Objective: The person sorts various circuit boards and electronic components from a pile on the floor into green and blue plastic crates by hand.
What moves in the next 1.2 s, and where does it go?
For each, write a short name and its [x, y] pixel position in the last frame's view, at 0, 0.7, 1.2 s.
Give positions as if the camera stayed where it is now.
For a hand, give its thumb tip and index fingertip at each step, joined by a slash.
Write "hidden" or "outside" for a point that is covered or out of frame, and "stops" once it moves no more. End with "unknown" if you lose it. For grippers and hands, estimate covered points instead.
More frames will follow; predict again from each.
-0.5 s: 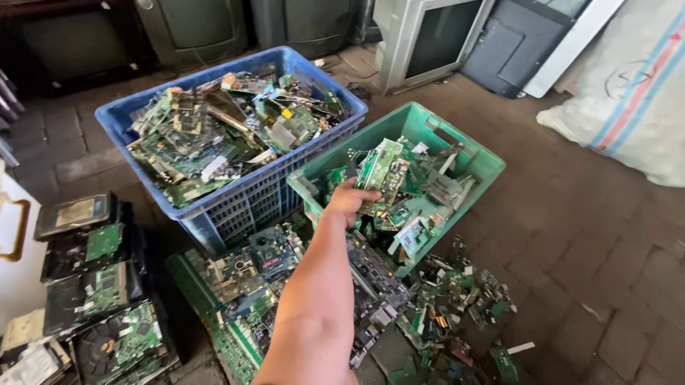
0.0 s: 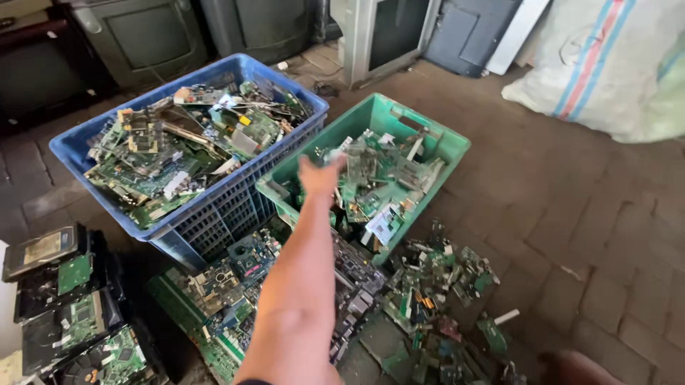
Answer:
left hand: [349, 159]/[307, 159] [430, 176]/[441, 149] outside

